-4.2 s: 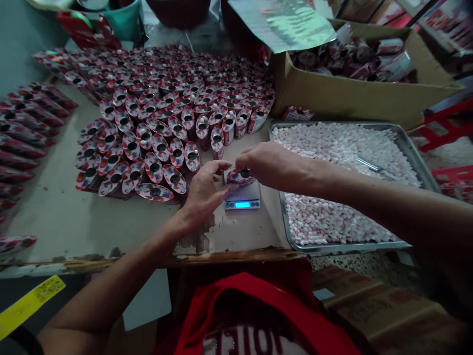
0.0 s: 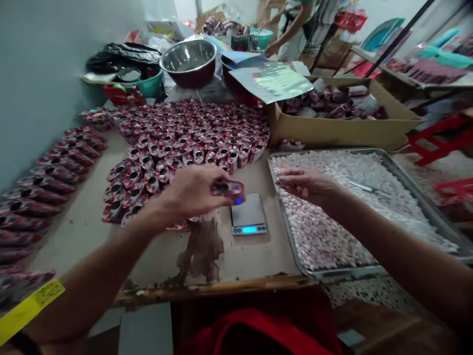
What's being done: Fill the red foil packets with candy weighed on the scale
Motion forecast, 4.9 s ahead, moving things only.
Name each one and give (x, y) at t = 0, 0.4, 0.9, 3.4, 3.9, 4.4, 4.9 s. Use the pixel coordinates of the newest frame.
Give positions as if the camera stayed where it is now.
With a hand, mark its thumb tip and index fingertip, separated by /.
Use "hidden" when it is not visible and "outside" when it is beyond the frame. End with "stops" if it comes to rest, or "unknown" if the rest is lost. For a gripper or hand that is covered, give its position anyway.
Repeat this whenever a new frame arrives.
red foil packet: (228, 189) (253, 206) (253, 206) (309, 191) (245, 206) stops
left hand: (233, 198)/(228, 186) (243, 212)/(239, 188) (224, 190)/(217, 186) (306, 187)/(310, 183) (257, 213)/(243, 197) (222, 214)/(221, 206) (225, 207)/(217, 191)
right hand: (274, 182)/(278, 175) (324, 186)/(323, 188) (277, 197)/(274, 183) (304, 187)/(310, 184) (281, 197)/(279, 193) (263, 196)/(258, 194) (256, 194)/(257, 194)

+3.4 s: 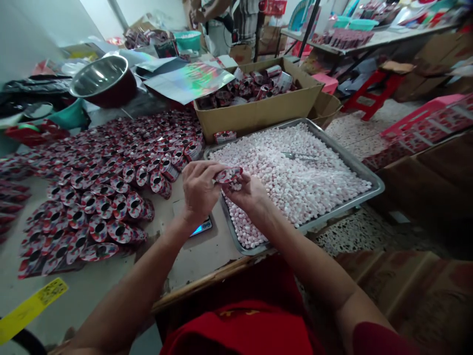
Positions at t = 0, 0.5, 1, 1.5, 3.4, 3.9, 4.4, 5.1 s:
red foil packet: (230, 178) (176, 211) (172, 213) (172, 213) outside outside outside outside
red foil packet: (160, 184) (160, 184) (160, 184) (160, 184) hidden (183, 213) (185, 208) (185, 208)
left hand: (222, 176)/(226, 171) (187, 214)/(178, 203) (131, 230)/(126, 223) (136, 222)/(111, 211) outside unknown
right hand: (231, 175)/(234, 171) (203, 193)/(201, 189) (182, 197)/(177, 197) (172, 198)/(174, 197) unknown

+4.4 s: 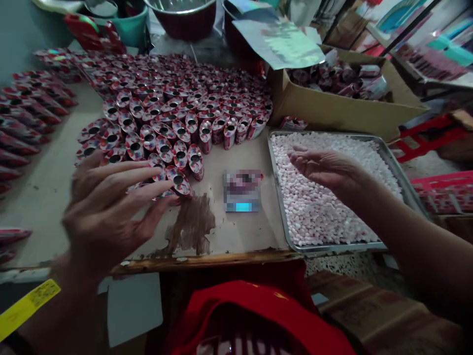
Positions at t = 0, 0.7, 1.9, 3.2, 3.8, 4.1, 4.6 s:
left hand: (180, 195)/(181, 183) (238, 190)/(230, 164) (237, 188)/(236, 172) (252, 176)/(251, 168) (238, 178)/(237, 170) (217, 175)/(220, 171) (221, 173)/(220, 165)
right hand: (297, 161)/(295, 147) (257, 162)/(262, 159) (250, 178)/(243, 182) unknown

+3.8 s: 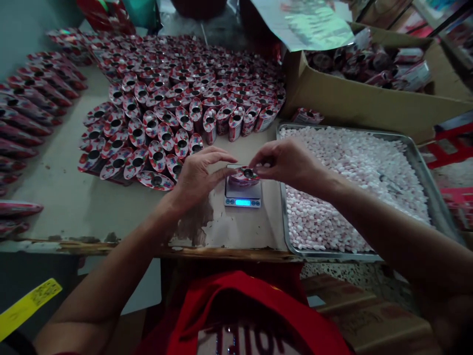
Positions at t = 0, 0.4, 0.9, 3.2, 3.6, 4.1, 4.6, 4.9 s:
red foil packet: (244, 177) (243, 176) (243, 177) (26, 194) stops
left hand: (238, 171)/(237, 163) (215, 167)/(217, 163) (220, 165)/(220, 156) (185, 181)/(184, 160) (236, 184)/(225, 149) (237, 185)/(231, 159) (232, 183)/(229, 162) (228, 180)/(226, 164)
right hand: (254, 172)/(249, 171) (244, 177)/(241, 167) (249, 171)/(243, 172) (268, 164)/(270, 159) (271, 166)/(271, 162) (262, 168)/(261, 170) (252, 167)/(247, 175) (288, 167)/(283, 162)

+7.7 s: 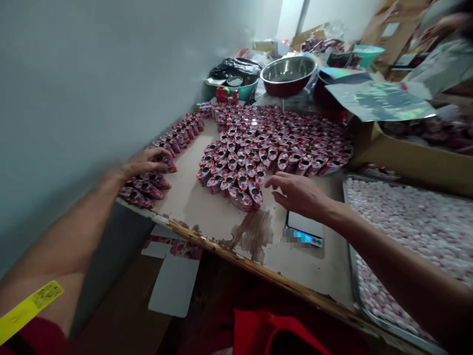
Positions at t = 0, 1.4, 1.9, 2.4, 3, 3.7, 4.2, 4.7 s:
red foil packet: (255, 193) (255, 193) (255, 193) (255, 193) (255, 193) (306, 206) (297, 170) (168, 165)
left hand: (176, 162)/(173, 159) (232, 125)/(233, 123) unknown
right hand: (278, 191)/(264, 190) (410, 235)/(404, 224) unknown

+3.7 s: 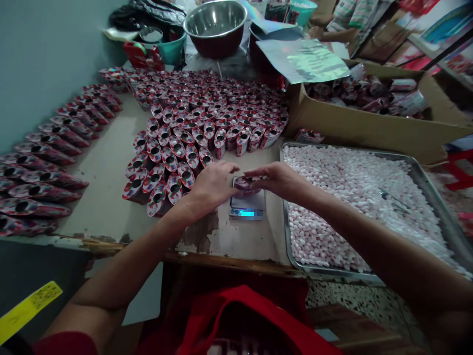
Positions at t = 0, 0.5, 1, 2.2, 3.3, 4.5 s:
red foil packet: (246, 184) (228, 148) (57, 171) (67, 168) (67, 168) hidden
red foil packet: (199, 203) (199, 203) (199, 203) (199, 203) (251, 185) (305, 171)
left hand: (237, 190)/(239, 171) (213, 157)/(216, 146) (68, 165)/(67, 159) (144, 178)/(143, 168) (249, 193)/(249, 174) (315, 166)/(325, 163)

